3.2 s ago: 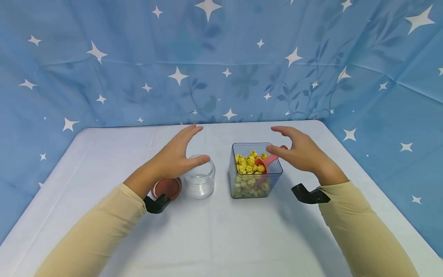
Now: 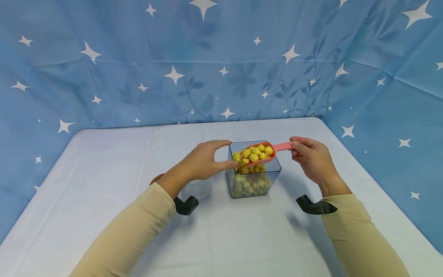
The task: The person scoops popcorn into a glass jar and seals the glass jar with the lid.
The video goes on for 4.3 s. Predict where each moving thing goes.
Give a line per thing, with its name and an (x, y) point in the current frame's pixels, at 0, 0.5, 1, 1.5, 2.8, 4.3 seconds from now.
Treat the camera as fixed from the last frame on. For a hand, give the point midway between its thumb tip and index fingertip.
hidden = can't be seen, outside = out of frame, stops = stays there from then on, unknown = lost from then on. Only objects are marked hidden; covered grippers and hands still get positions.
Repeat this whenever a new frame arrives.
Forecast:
pink plastic scoop: (267, 151) (261, 145) (243, 143) (231, 146) (224, 149) (276, 143)
left hand: (238, 153) (216, 154) (204, 162) (201, 166) (201, 167) (241, 153)
right hand: (294, 141) (287, 134) (270, 131) (258, 132) (249, 132) (303, 127)

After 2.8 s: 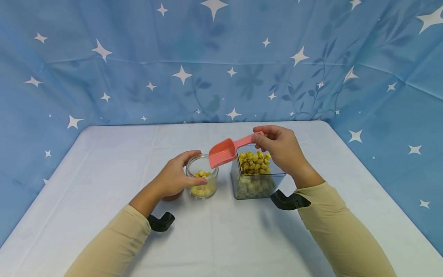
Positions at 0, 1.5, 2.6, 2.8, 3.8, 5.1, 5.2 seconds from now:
pink plastic scoop: (230, 149) (284, 145) (270, 153) (264, 161) (261, 160) (262, 159) (263, 157)
left hand: (207, 166) (247, 154) stops
right hand: (256, 133) (311, 130) (288, 138) (282, 145) (281, 146) (288, 146) (289, 146)

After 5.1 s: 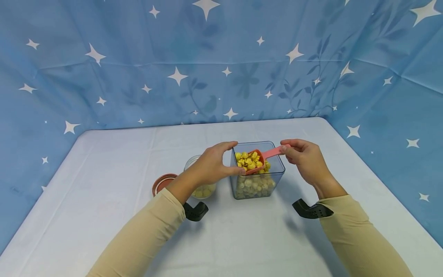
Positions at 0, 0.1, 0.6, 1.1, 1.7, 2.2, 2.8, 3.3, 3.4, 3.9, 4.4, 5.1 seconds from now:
pink plastic scoop: (260, 158) (260, 156) (265, 155) (262, 158) (268, 154) (273, 151) (266, 144) (246, 142) (243, 142) (231, 149) stops
right hand: (285, 144) (286, 144) (290, 143) (285, 146) (294, 144) (299, 142) (292, 134) (273, 130) (270, 130) (259, 133) stops

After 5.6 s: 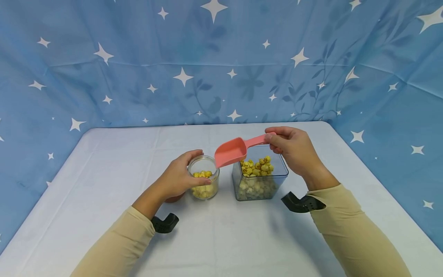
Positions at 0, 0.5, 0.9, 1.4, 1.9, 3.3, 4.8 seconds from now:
pink plastic scoop: (239, 148) (253, 145) (273, 147) (276, 153) (273, 158) (264, 166) (265, 155)
left hand: (210, 166) (212, 162) (222, 157) (237, 155) (251, 158) stops
right hand: (269, 133) (285, 132) (305, 134) (304, 137) (293, 141) (282, 152) (290, 148)

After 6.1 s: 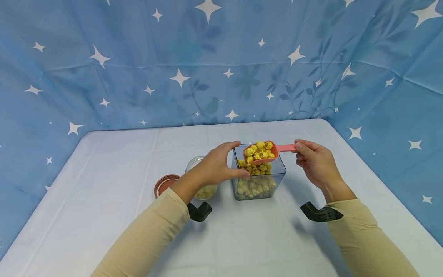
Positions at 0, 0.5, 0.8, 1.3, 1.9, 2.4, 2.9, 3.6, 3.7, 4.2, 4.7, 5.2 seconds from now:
pink plastic scoop: (272, 151) (267, 145) (256, 146) (241, 148) (230, 151) (228, 153) (227, 153) (243, 146) (252, 143) (272, 149) (266, 159) (262, 161)
left hand: (248, 157) (230, 154) (214, 158) (203, 168) (203, 169) (203, 169) (203, 169) (207, 163) (211, 159) (237, 154) (246, 156) (246, 158)
right hand: (298, 143) (295, 137) (285, 136) (269, 136) (257, 136) (252, 136) (252, 136) (274, 131) (282, 128) (294, 132) (281, 144) (276, 148)

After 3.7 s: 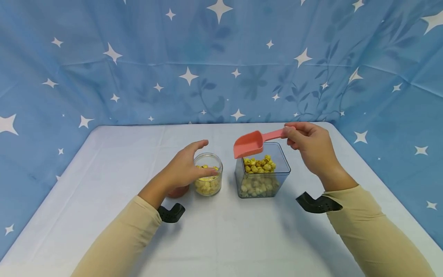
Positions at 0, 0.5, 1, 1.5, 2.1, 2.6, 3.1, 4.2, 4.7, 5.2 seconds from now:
pink plastic scoop: (258, 142) (277, 148) (271, 157) (267, 160) (263, 162) (264, 159) (268, 156) (272, 152) (276, 150) (272, 145)
left hand: (217, 156) (242, 152) (251, 155) (251, 156) unknown
right hand: (288, 128) (299, 132) (286, 143) (281, 147) (279, 149) (286, 146) (294, 144) (298, 144) (303, 143) (299, 137)

